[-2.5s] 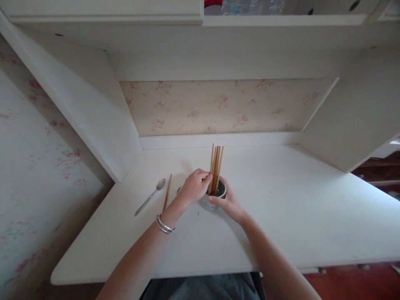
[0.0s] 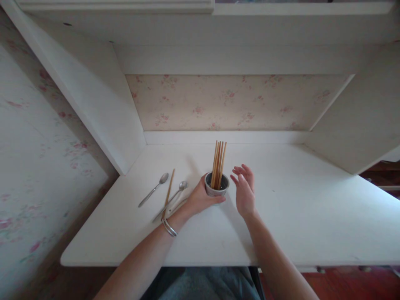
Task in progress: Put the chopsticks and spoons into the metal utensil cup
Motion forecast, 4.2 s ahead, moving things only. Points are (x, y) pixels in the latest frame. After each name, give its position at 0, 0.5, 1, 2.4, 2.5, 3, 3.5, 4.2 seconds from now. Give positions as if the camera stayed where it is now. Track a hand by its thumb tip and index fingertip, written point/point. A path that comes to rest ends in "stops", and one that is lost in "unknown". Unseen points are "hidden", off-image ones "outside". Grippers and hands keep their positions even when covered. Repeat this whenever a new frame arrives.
wooden chopstick: (169, 193) (166, 201) (167, 196) (225, 166) (225, 166) hidden hidden hidden
metal spoon with oval bowl: (154, 189) (154, 189) (154, 189) (154, 189) (154, 189) (154, 189) (156, 184) (159, 176)
left hand: (225, 199)/(215, 175) (223, 201)/(213, 179) (224, 201)/(215, 179) (226, 203)/(218, 177) (226, 203)/(218, 177) (227, 201)/(220, 179) (178, 178)/(177, 177) (165, 176)/(163, 178)
right hand: (241, 177)/(242, 168) (165, 189)/(169, 189) (169, 184)/(171, 184) (227, 166)/(225, 172) (226, 167)/(224, 174) (220, 187)/(219, 172) (217, 191)/(216, 178) (217, 191)/(216, 177)

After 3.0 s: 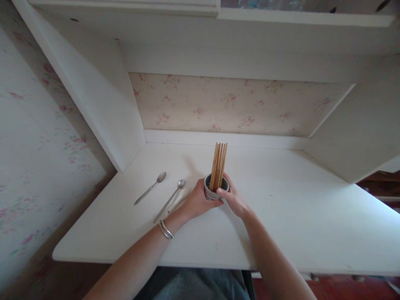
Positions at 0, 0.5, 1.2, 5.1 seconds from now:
metal spoon with oval bowl: (151, 187) (153, 182) (157, 174) (209, 175)
long metal spoon with round bowl: (170, 200) (170, 200) (170, 200) (232, 171)
left hand: (223, 202)/(218, 180) (176, 177)/(175, 176) (163, 174)/(161, 176) unknown
right hand: (217, 188)/(216, 172) (214, 192)/(213, 178) (214, 191)/(213, 178) (233, 167)/(233, 171)

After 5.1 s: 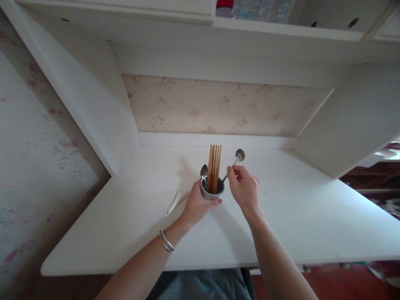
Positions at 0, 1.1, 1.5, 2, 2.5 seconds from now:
long metal spoon with round bowl: (229, 172) (223, 177) stops
white ceramic soup spoon: (177, 201) (179, 198) (175, 188) (213, 169) (217, 186)
right hand: (231, 168)/(230, 172) (213, 194)/(215, 178) stops

